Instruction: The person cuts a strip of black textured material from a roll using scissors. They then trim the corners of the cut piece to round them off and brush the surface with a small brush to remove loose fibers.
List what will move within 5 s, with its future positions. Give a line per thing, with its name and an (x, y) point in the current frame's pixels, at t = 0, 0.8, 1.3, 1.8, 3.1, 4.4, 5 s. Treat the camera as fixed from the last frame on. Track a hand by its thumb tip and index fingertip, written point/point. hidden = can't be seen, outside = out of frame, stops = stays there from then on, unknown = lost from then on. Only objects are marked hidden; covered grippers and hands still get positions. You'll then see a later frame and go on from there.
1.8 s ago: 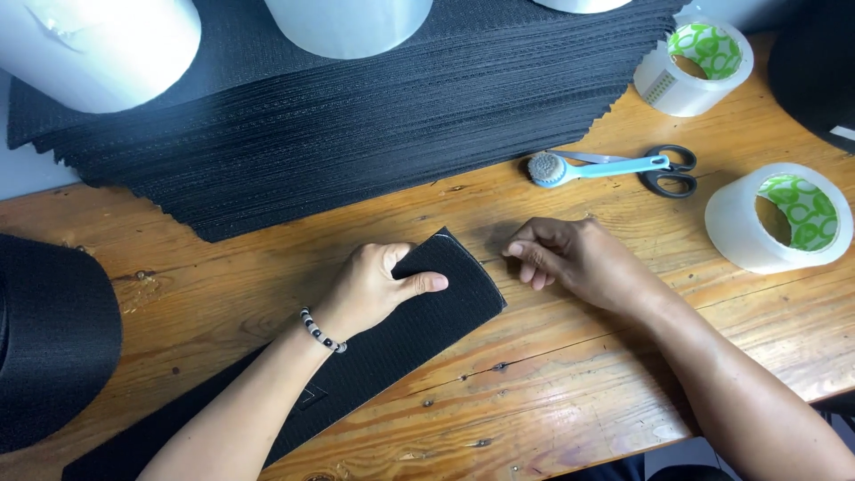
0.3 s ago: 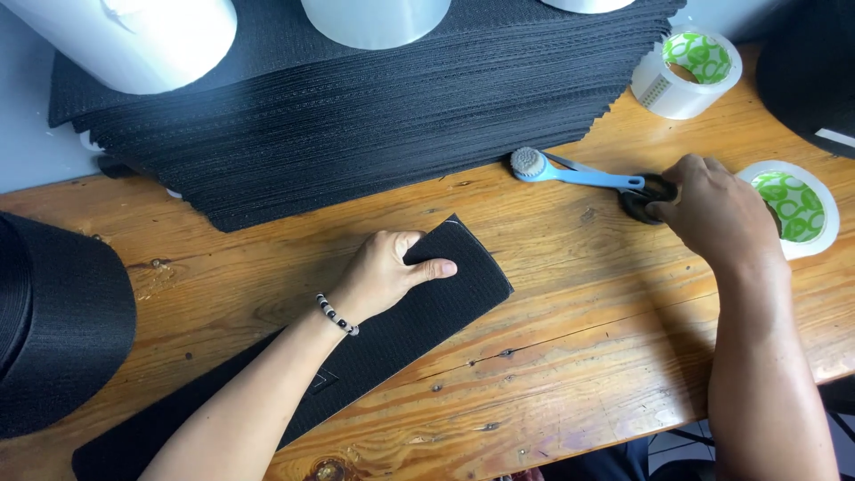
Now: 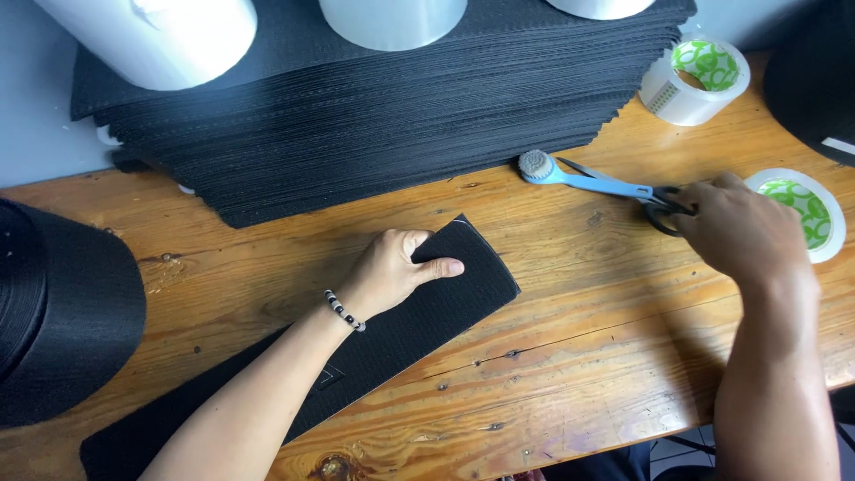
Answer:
black textured strip: (345, 362) (342, 362) (319, 352) (296, 347) (299, 352) stops
black-handled scissors: (633, 191) (713, 167) (528, 262) (502, 260) (483, 275) stops
left hand: (461, 267)/(424, 271) (460, 266)/(419, 266) (435, 238)/(393, 252) (405, 217)/(402, 204) (406, 221)/(398, 204) (407, 221)/(402, 192) (410, 222)/(401, 200)
right hand: (672, 214)/(679, 200) (723, 205)/(741, 192) (531, 292)/(533, 304) (510, 310)/(503, 312) (494, 313)/(488, 326) stops

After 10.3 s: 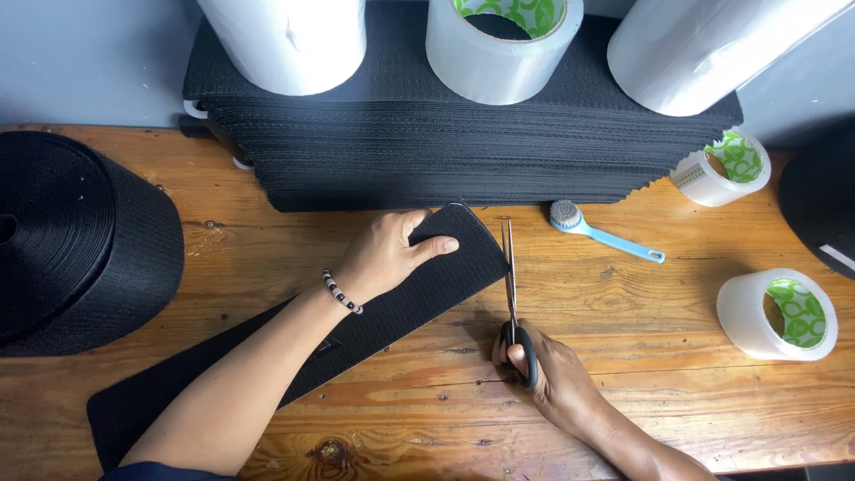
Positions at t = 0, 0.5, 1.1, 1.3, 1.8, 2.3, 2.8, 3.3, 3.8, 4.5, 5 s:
left hand: (455, 245)/(444, 225) (455, 242)/(446, 219) (456, 243)/(451, 217) (455, 243)/(448, 222) (454, 243)/(448, 219) (455, 243)/(449, 221) (454, 244)/(444, 223) (456, 244)/(444, 230) (456, 244)/(441, 234) (456, 244)/(433, 244) (456, 245)/(430, 246)

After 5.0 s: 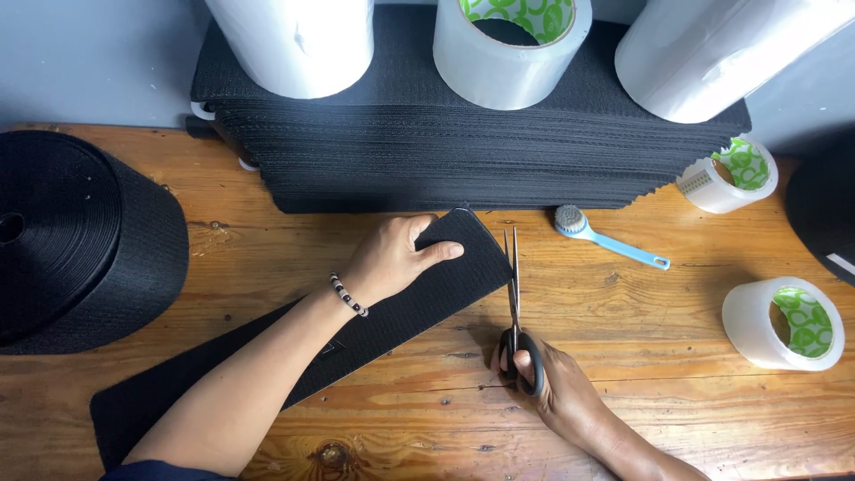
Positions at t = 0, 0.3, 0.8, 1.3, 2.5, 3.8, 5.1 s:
black-handled scissors: (516, 318) (524, 315) (532, 311) (518, 323) (517, 318) (520, 319) (533, 327)
left hand: (461, 248)/(434, 248) (461, 248)/(437, 245) (459, 246)/(446, 235) (461, 248)/(460, 228) (465, 249)/(446, 250) (462, 249)/(457, 238) (469, 260)/(453, 254)
right hand: (522, 352)/(503, 372) (527, 346)/(515, 368) (519, 350)/(509, 350) (529, 364)/(505, 374) (521, 352)/(507, 371) (522, 357)/(519, 370) (531, 366)/(548, 370)

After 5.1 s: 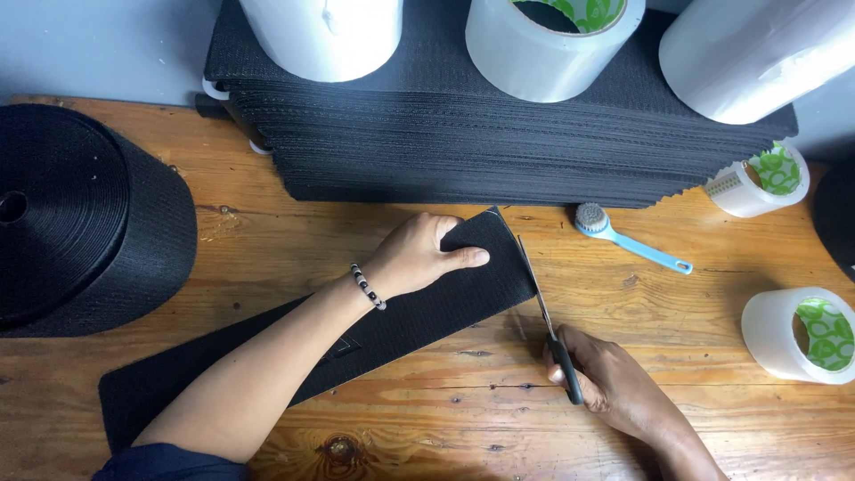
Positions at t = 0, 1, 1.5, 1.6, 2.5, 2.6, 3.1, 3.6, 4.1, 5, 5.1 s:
black textured strip: (355, 341) (353, 355) (354, 357) stops
black-handled scissors: (549, 327) (551, 334) (553, 333) (552, 333) (552, 335) (551, 335) (552, 338) stops
left hand: (488, 258)/(470, 250) (487, 273)/(452, 274) (485, 274)/(445, 277) (485, 273)/(446, 277) (486, 271)/(457, 277) (486, 272)/(456, 277) (486, 276)/(443, 277) (487, 280)/(461, 281) (487, 281)/(463, 281) (491, 290)/(473, 281) (492, 291)/(471, 286)
right hand: (546, 368)/(562, 372) (546, 381)/(576, 373) (544, 388)/(581, 367) (544, 387)/(581, 367) (548, 381)/(582, 371) (549, 382)/(582, 370) (546, 387)/(581, 369) (546, 388)/(581, 369) (548, 385)/(577, 368) (548, 391)/(583, 375) (548, 392)/(584, 372)

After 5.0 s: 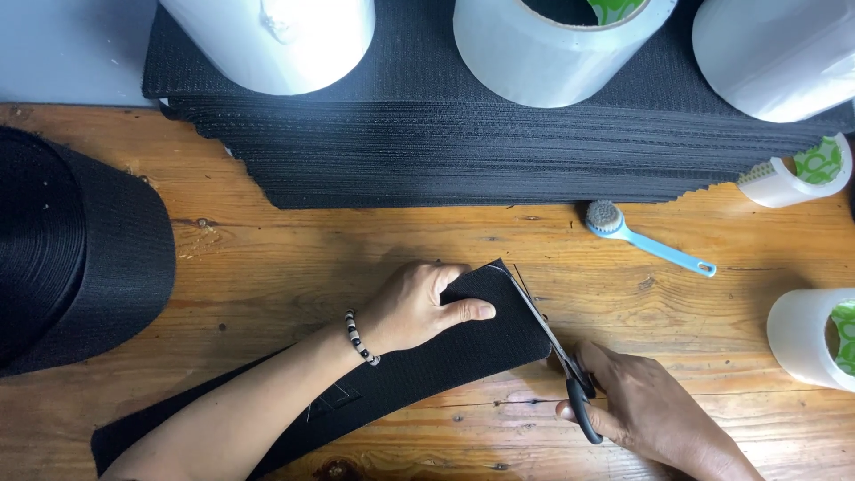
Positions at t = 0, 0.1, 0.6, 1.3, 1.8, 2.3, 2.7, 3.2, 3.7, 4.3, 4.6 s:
black-handled scissors: (562, 357) (561, 356) (561, 351) (559, 353) (557, 352) (557, 350) (559, 352) (554, 347) (553, 343) (549, 335) (550, 334)
left hand: (492, 313)/(472, 297) (493, 315)/(470, 303) (493, 315)/(487, 289) (496, 324)/(485, 297) (498, 328)/(458, 318) (499, 330)/(475, 312) (499, 330)/(480, 309) (500, 332)/(469, 317) (503, 336)/(457, 323) (503, 335)/(462, 320) (503, 335)/(454, 322)
right hand: (556, 409)/(594, 390) (556, 410)/(595, 387) (557, 406)/(592, 384) (552, 411)/(590, 379) (547, 408)/(587, 375) (548, 407)/(584, 370) (549, 400)/(584, 374) (548, 396)/(585, 368) (545, 395)/(582, 363) (545, 388)/(581, 360) (544, 386)/(579, 359)

